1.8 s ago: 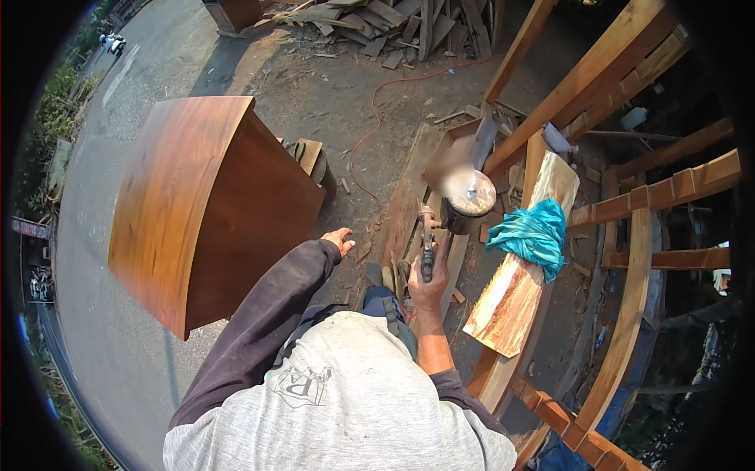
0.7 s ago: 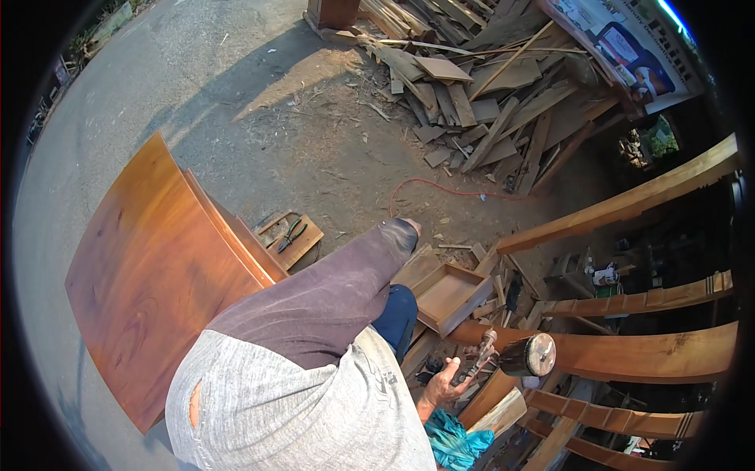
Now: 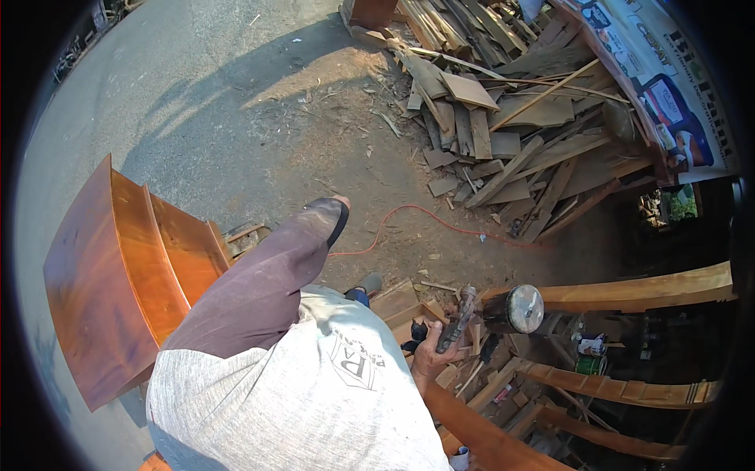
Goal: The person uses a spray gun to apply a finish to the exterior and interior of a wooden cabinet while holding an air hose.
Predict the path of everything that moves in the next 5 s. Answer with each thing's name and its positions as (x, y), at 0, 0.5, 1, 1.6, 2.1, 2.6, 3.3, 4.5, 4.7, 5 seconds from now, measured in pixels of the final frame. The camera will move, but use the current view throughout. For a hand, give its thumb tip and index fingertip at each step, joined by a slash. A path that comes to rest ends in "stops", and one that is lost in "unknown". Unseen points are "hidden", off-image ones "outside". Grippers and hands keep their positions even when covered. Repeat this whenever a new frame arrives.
spray gun with black cup and air hose: (488, 312) (515, 260) (507, 167) (501, 70) (428, 32) outside outside outside outside outside
left hand: (343, 215)/(343, 208) (308, 221)/(299, 209) (303, 186)/(292, 173) (290, 143)/(281, 146) (281, 163)/(271, 171) (289, 55)/(282, 57) (267, 43)/(264, 47) outside outside outside
right hand: (442, 326)/(452, 322) (480, 278)/(499, 267) (475, 180)/(493, 176) (475, 94)/(485, 86) (413, 46)/(421, 46) (392, 5)/(400, 10) outside outside outside outside

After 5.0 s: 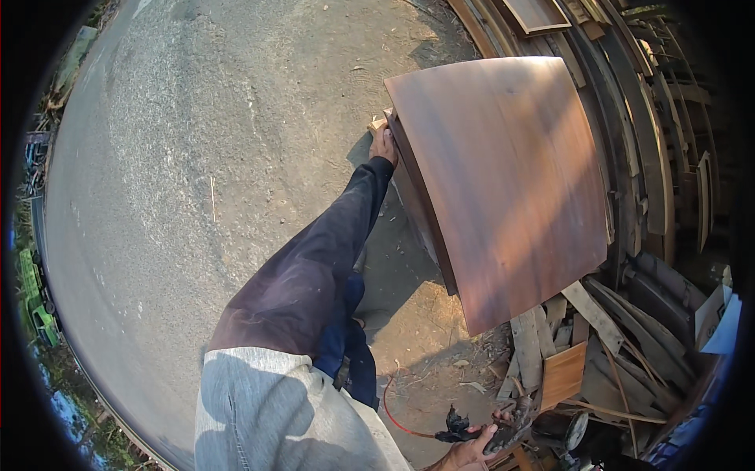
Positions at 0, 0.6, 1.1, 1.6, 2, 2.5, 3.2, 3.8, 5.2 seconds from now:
spray gun with black cup and air hose: (531, 429) (508, 422) outside outside outside (410, 414) (389, 219) (499, 187) (479, 173)
dark wooden cabinet door: (419, 203) (365, 192) (384, 249) (430, 275) (456, 312) stops
left hand: (391, 130)/(392, 123) (338, 150)/(322, 132) (359, 273)/(357, 254) (447, 308)/(442, 309) (456, 329)/(449, 325) (285, 261)/(283, 239) (257, 189)/(264, 167) (351, 201)/(368, 198) (361, 185)/(372, 177)
right hand: (489, 429)/(497, 427) (466, 427)/(493, 430) outside outside (354, 466)/(363, 463) (388, 408)/(401, 410) (363, 229)/(381, 226) (465, 188)/(474, 188) (466, 168)/(466, 170)

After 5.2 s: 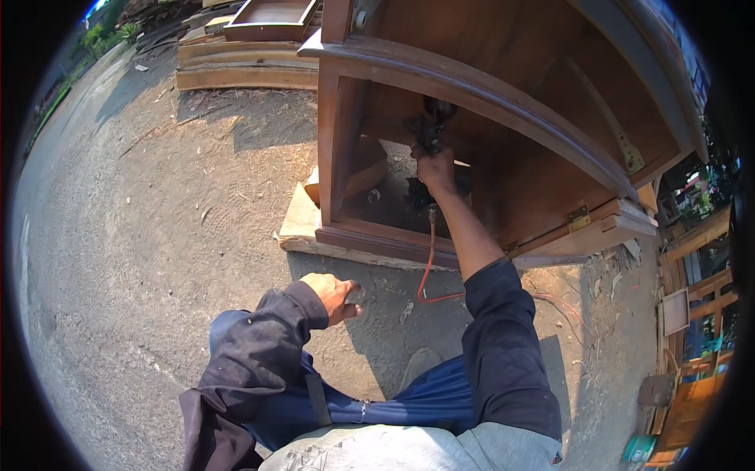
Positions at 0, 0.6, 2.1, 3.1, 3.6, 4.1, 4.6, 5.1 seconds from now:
spray gun with black cup and air hose: (432, 125) (485, 55) (421, 130) (488, 155) (416, 130) (503, 155) (449, 123) (462, 121)
right hand: (414, 139)/(416, 143) (440, 93)/(450, 86) (410, 163)/(413, 156) (464, 179)/(469, 174) (407, 161)/(410, 160) (476, 175)/(488, 160) (432, 151)/(437, 146) (445, 149)/(450, 138)

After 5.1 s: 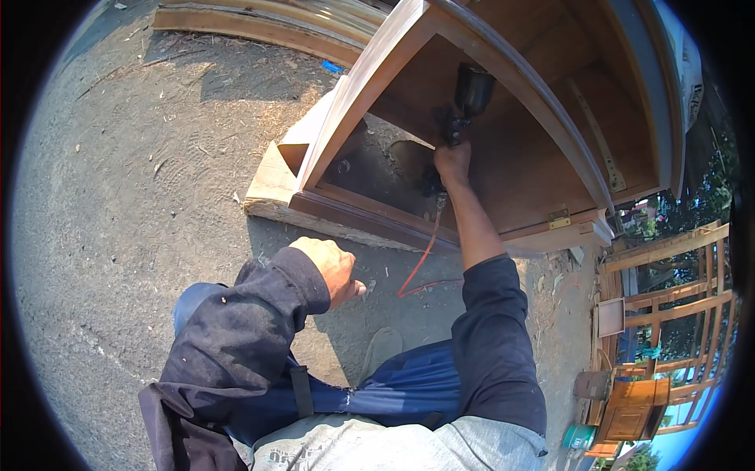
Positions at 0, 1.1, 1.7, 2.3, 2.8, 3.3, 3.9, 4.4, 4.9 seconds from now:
spray gun with black cup and air hose: (461, 114) (443, 89) (501, 131) (463, 98) (475, 95) (524, 127) (443, 66) (521, 84) (515, 58)
left hand: (363, 290)/(340, 265) (354, 296)/(331, 268) (361, 300)/(339, 273) (379, 330)/(379, 308) (395, 334)/(398, 316) (395, 327)/(396, 311) (373, 333)/(390, 309) (375, 323)/(397, 301) (367, 319)/(390, 297)
right hand: (439, 136)/(445, 127) (418, 111)/(420, 113) (477, 145)/(488, 132) (447, 123)/(450, 116) (458, 115)/(459, 110) (503, 140)/(515, 124) (429, 72)/(446, 69) (477, 114)/(489, 105) (475, 88)/(483, 80)

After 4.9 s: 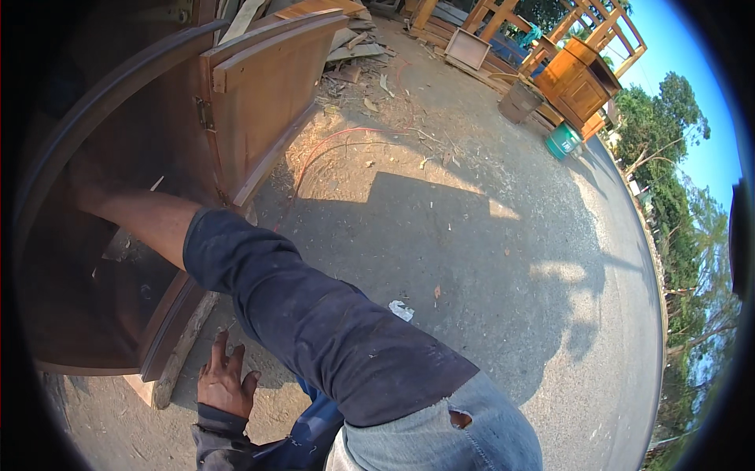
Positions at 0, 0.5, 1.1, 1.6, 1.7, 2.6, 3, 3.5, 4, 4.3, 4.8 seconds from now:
spray gun with black cup and air hose: (65, 108) hidden hidden hidden hidden (91, 74) (75, 84) hidden (100, 52) (69, 92) (56, 136)
right hand: (76, 169)/(76, 151) (43, 215)/(41, 200) (91, 161)/(92, 150) (46, 180)/(46, 170) (39, 187)/(39, 179) (76, 127)/(84, 88) (64, 148)/(73, 109) (41, 154)/(51, 129) (86, 109)/(101, 60) (64, 138)/(73, 122) (71, 185)/(75, 181)

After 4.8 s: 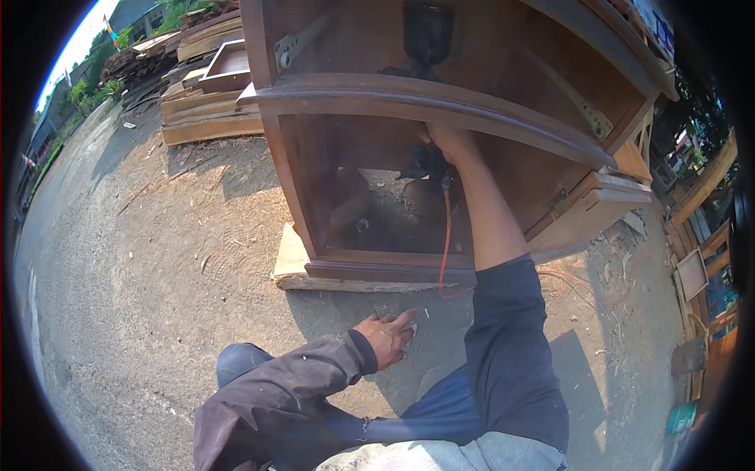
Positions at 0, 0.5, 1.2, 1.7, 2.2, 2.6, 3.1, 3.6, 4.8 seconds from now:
spray gun with black cup and air hose: (422, 65) (396, 145) (431, 68) (413, 133) (391, 176) (397, 139) (431, 67) (399, 148) (441, 95)
right hand: (409, 111)/(411, 111) (391, 162)/(394, 161) (414, 107)/(413, 105) (403, 149)/(404, 144) (394, 202)/(396, 198) (391, 168)/(392, 164) (426, 108)/(424, 99) (398, 179)/(398, 174) (423, 121)/(421, 113)

